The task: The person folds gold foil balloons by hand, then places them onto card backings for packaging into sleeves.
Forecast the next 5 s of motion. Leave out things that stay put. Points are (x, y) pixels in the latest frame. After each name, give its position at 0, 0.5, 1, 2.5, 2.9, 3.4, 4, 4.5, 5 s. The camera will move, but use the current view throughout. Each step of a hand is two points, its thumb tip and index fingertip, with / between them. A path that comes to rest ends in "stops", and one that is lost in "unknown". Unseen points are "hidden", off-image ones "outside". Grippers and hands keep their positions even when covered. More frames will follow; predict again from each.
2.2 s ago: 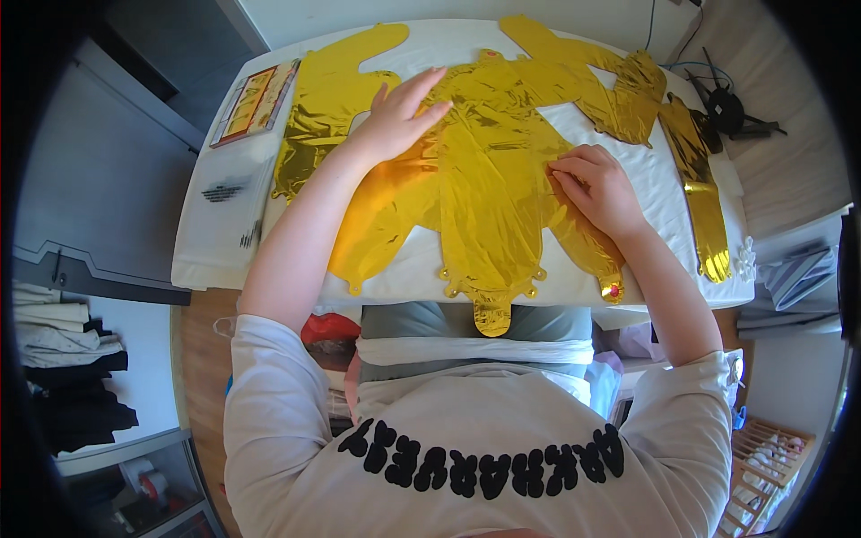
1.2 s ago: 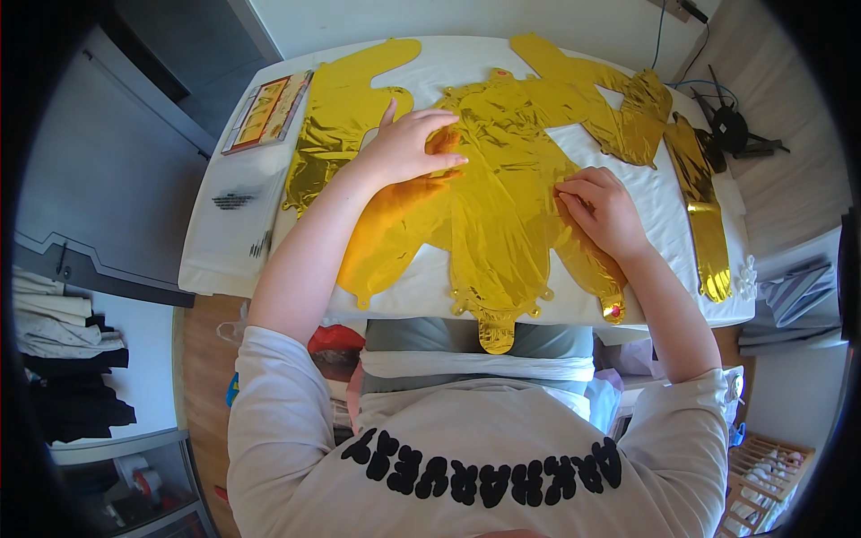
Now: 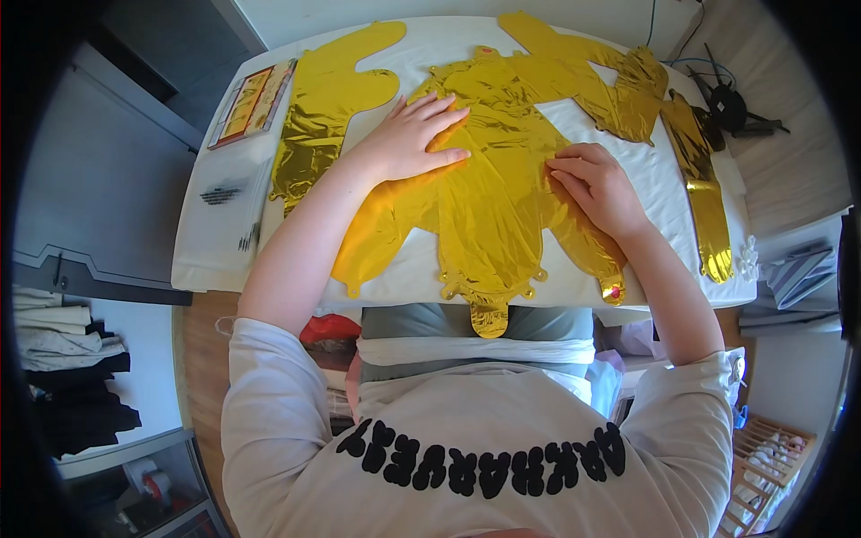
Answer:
gold leaf-shaped foil balloon: (486, 172) (485, 173) (486, 172) (500, 166) (496, 168) (502, 166) stops
right hand: (562, 176)/(555, 163) (563, 176)/(556, 163) (564, 175)/(556, 162) (553, 67)/(574, 65) (537, 51)/(551, 47) (521, 36)/(564, 12) (542, 81)/(569, 39) (550, 76)/(560, 68) (490, 59)/(506, 33)

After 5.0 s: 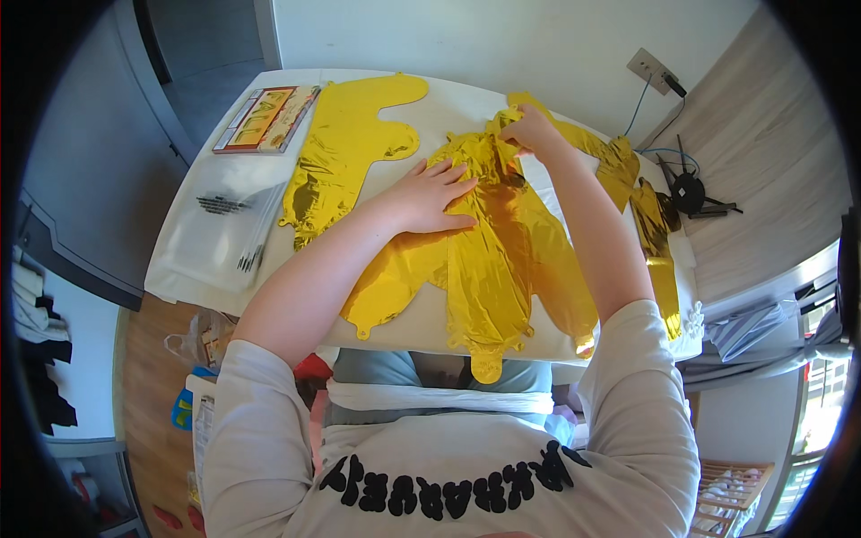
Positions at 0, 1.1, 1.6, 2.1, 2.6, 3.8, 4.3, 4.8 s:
right hand: (497, 135)/(512, 112) (496, 143)/(493, 136) (490, 146)/(490, 139) (488, 149)/(489, 141) (487, 150)/(488, 135) (575, 274)/(586, 276) (577, 271)/(586, 274) (577, 268)/(586, 271)

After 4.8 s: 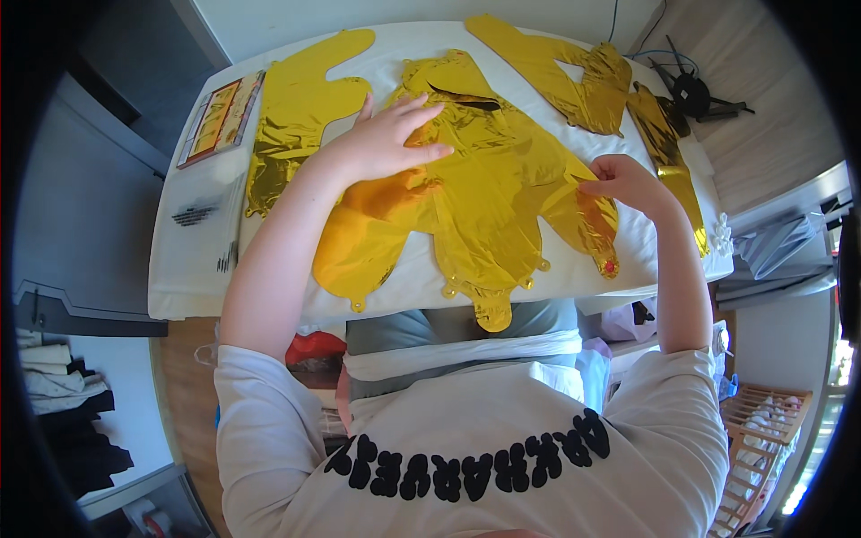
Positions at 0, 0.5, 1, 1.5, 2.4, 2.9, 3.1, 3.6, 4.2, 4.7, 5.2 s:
left hand: (447, 158)/(437, 106) (443, 181)/(432, 114) unknown
right hand: (580, 187)/(591, 190) (582, 186)/(597, 187) (530, 99)/(514, 80) (476, 72)/(466, 63) (457, 83)/(456, 66) (497, 49)/(487, 46) (530, 130)/(527, 118) (539, 161)/(531, 140) stops

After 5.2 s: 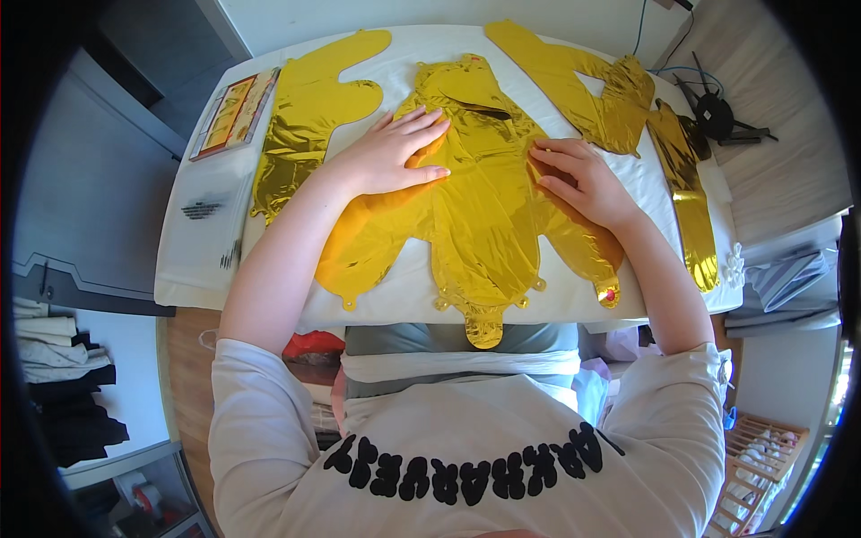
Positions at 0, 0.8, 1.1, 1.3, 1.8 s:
right hand: (549, 181)/(538, 153) (594, 203)/(612, 202) (600, 212)/(607, 219) (602, 199)/(596, 201) (553, 152)/(540, 163)

